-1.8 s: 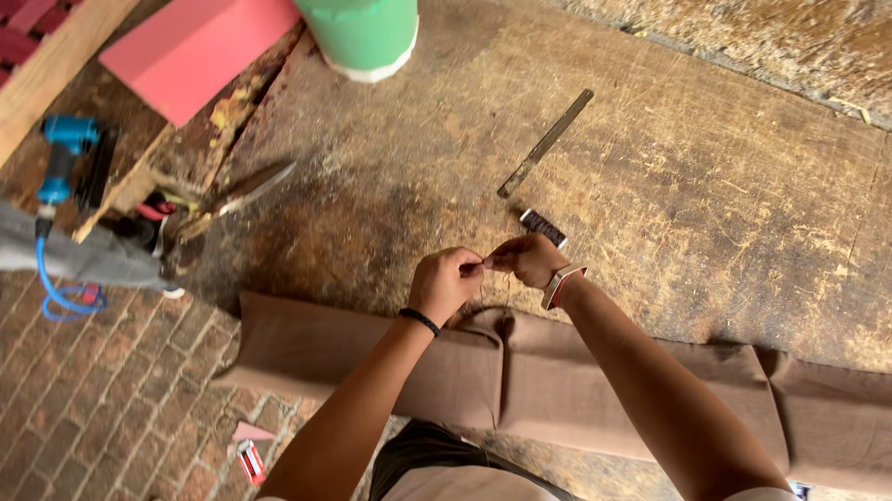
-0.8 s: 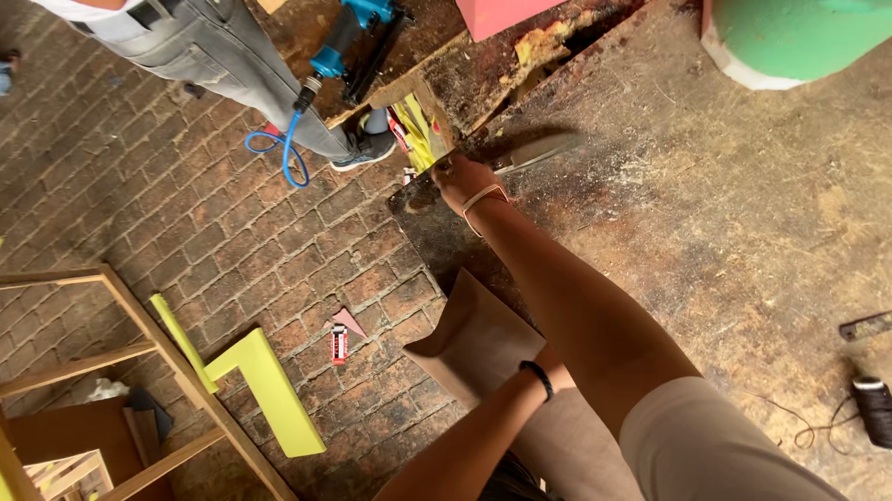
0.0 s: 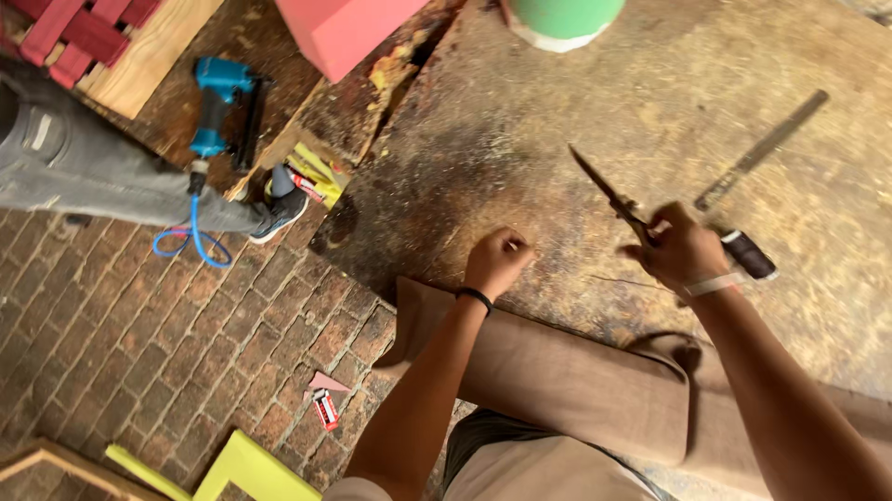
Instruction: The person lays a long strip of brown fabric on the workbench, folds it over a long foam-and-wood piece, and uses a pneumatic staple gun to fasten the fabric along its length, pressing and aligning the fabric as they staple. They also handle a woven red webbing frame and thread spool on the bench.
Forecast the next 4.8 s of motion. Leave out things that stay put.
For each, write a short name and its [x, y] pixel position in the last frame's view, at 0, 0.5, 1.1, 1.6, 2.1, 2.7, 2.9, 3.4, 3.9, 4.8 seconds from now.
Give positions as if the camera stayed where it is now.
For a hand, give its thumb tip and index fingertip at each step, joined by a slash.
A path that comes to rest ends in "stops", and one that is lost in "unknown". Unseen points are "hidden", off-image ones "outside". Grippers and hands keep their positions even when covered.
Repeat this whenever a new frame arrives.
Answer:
long board covered in brown fabric: [648, 404] [648, 404] [648, 404] [648, 404] [648, 404] [851, 448] [762, 403] [782, 463] outside outside
large metal scissors: [622, 209] [677, 345] [685, 301] [636, 208] stops
piece of dark thread: [564, 271] [642, 243] [640, 239] [594, 289] [671, 424] [701, 439] [648, 426] outside outside outside
left hand: [532, 248]/[525, 253] [627, 181]/[623, 174] [612, 211]/[610, 210] [572, 290]/[567, 292] [735, 481]/[740, 453] [766, 449]/[806, 438] [677, 419]/[710, 400] [742, 464]/[753, 468] outside outside
right hand: [623, 251]/[654, 236] [690, 405]/[638, 398] [665, 330]/[653, 345] [645, 262]/[650, 252] outside outside outside outside outside outside

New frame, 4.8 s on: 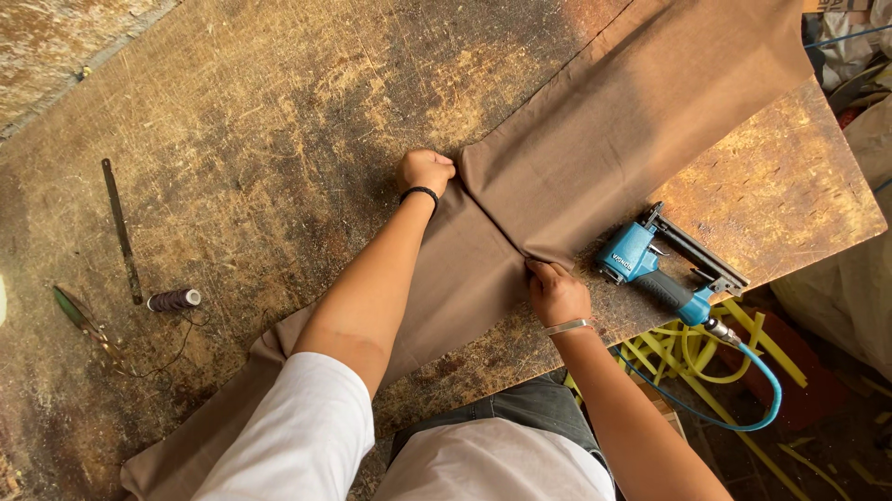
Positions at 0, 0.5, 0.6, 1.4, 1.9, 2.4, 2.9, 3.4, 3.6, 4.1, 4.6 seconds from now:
long board covered in brown fabric: [439, 285] [439, 285] [372, 322] [325, 373] [337, 371] [332, 370] [335, 398] [393, 364] [405, 370] [409, 363] [400, 361]
left hand: [453, 167]/[452, 161] [367, 285]/[351, 262] [346, 341]/[329, 316] [343, 423]/[310, 373] [315, 430]/[312, 389] [300, 442]/[298, 401] outside/[265, 457] [380, 336]/[387, 326] [482, 300]/[483, 286] [493, 307]/[496, 297] [487, 316]/[484, 301]
right hand: [536, 275]/[529, 261] [561, 295]/[563, 291] [544, 302]/[544, 297] [438, 358]/[445, 340] [524, 292]/[555, 286] [538, 267]/[580, 268] [517, 273]/[530, 263] [504, 301]/[511, 287] [505, 309]/[509, 313] [542, 303]/[523, 316] [528, 341]/[532, 322]

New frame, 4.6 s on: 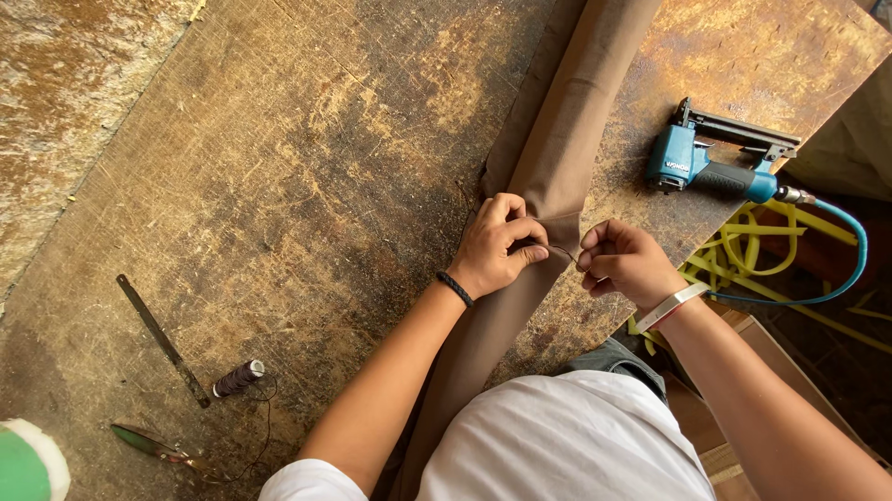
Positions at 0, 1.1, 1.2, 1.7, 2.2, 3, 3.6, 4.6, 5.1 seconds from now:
long board covered in brown fabric: [481, 334] [488, 327] [488, 330] [494, 333] [519, 258] [508, 323] [524, 228] [457, 273] [411, 304]
blue pneumatic staple gun: [718, 159] [718, 159] [718, 159] [718, 159] [718, 159] [718, 159] [718, 159] [566, 215] [529, 224]
left hand: [547, 255]/[539, 242] [538, 237]/[533, 232] [541, 244]/[534, 237] [557, 241]/[545, 237] [524, 300]/[531, 229] [532, 237]/[523, 213] [539, 232]/[499, 190] [473, 204]/[437, 191] [447, 206]/[442, 189]
right hand: [591, 267]/[587, 249] [558, 243]/[563, 222] [566, 248]/[569, 233] [557, 255]/[566, 273] [573, 260]/[582, 283] [579, 266]/[585, 285] [534, 240]/[527, 249] [554, 238]/[565, 226] [520, 243]/[535, 232]

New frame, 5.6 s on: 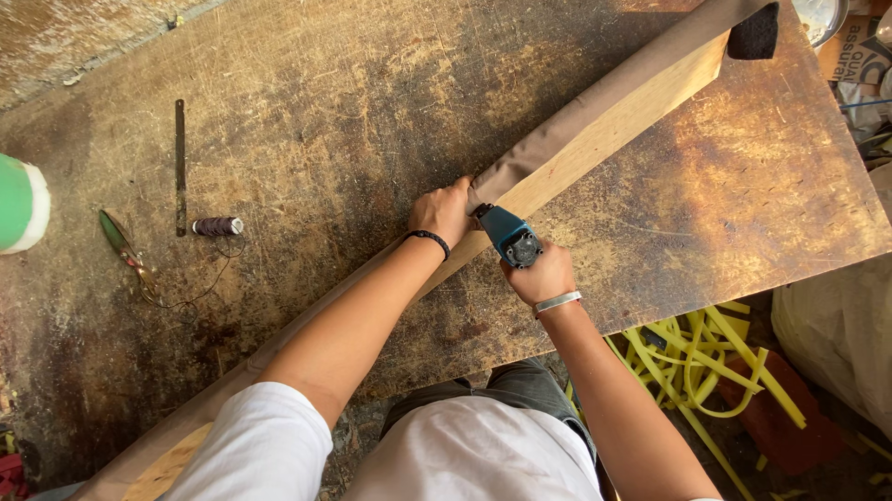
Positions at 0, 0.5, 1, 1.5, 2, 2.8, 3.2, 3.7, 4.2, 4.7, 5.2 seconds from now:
long board covered in brown fabric: [383, 271] [404, 309] [429, 310] [433, 305] [427, 307] [399, 307] [367, 334] [367, 334] [366, 345] [291, 288] [291, 288]
blue pneumatic staple gun: [511, 238] [700, 241] [711, 266] [711, 266] [711, 266] [683, 249] [577, 227] [348, 236] [215, 320] [142, 300] [39, 268]
left hand: [458, 200]/[465, 181] [501, 298]/[513, 249] [520, 314]/[531, 273] [535, 314]/[539, 273] [523, 329]/[546, 268] [498, 284]/[512, 247] [515, 258]/[506, 211] [317, 318]/[328, 293] [329, 399]/[316, 379] [256, 367]/[255, 328] [3, 213]/outside
right hand: [507, 262]/[526, 261] [669, 254]/[704, 217] [538, 311]/[545, 288] [529, 311]/[553, 285] [541, 299]/[559, 277] [668, 270]/[709, 243] [570, 231]/[567, 231] [383, 213]/[363, 206] [274, 282]/[258, 270] [205, 267]/[190, 259] [117, 250]/[110, 241]

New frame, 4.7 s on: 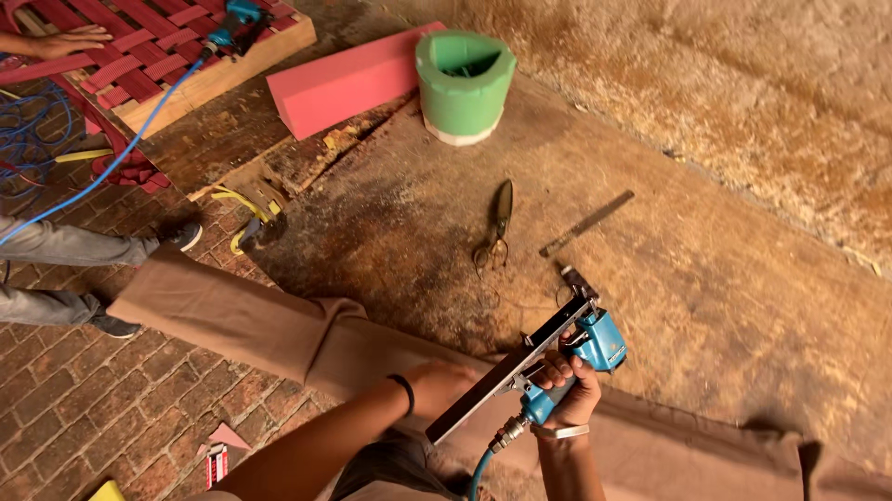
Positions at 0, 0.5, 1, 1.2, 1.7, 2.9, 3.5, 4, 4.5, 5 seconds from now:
long board covered in brown fabric: [509, 404] [509, 404] [509, 404] [509, 404] [509, 404] [523, 414] [485, 431] [499, 492] [472, 489] outside
blue pneumatic staple gun: [564, 359] [505, 238] [493, 246] [496, 271] [531, 351] outside outside outside stops
strip of metal staples: hidden hidden hidden [489, 68] [517, 305] hidden hidden hidden hidden hidden
left hand: [457, 413]/[484, 383] [454, 142]/[458, 129] [483, 112]/[487, 114] [491, 73]/[487, 74] [519, 297]/[523, 294] outside [560, 494]/[566, 413] outside/[551, 486] outside/[463, 464] outside/[344, 466]
right hand: [576, 359]/[566, 337] [523, 266]/[515, 249] [507, 288]/[506, 274] [510, 311]/[504, 302] [539, 382]/[538, 357] outside outside outside outside outside

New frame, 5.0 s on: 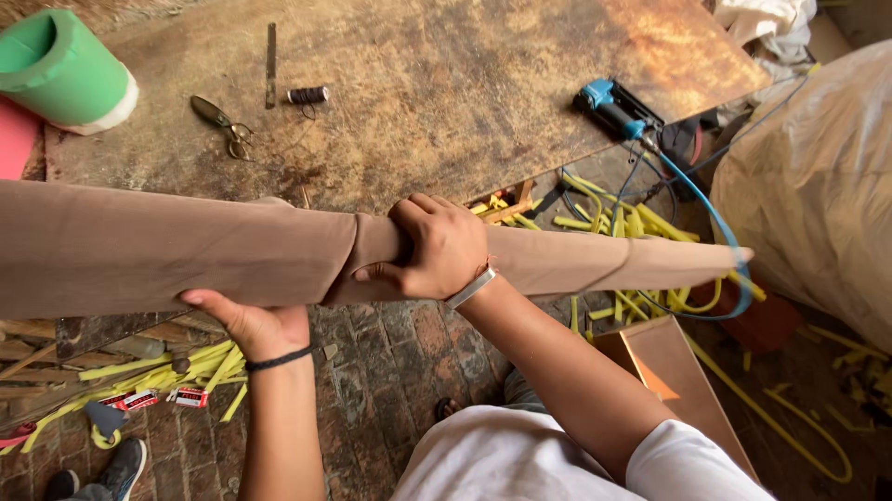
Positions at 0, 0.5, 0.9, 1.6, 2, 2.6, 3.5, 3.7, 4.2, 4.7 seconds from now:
long board covered in brown fabric: [348, 257] [290, 272] [313, 207] [415, 198] [413, 180] [424, 154] [436, 160] [434, 152] [437, 151] [442, 163]
left hand: [196, 304]/[220, 233] [132, 300]/[153, 271] [211, 225]/[228, 217] [388, 204]/[389, 216] [390, 190]/[404, 201] [384, 192]/[383, 144] [408, 153]/[412, 143] [410, 151]/[410, 138] [415, 159]/[408, 138] [403, 178]/[419, 141]
right hand: [363, 276]/[407, 230] [277, 221]/[327, 207] [304, 145]/[343, 137] [464, 132]/[468, 135] [421, 167]/[428, 156] [431, 138]/[430, 139] [422, 160]/[433, 157] [424, 152]/[423, 149] [421, 146]/[434, 160] [435, 168]/[439, 182]

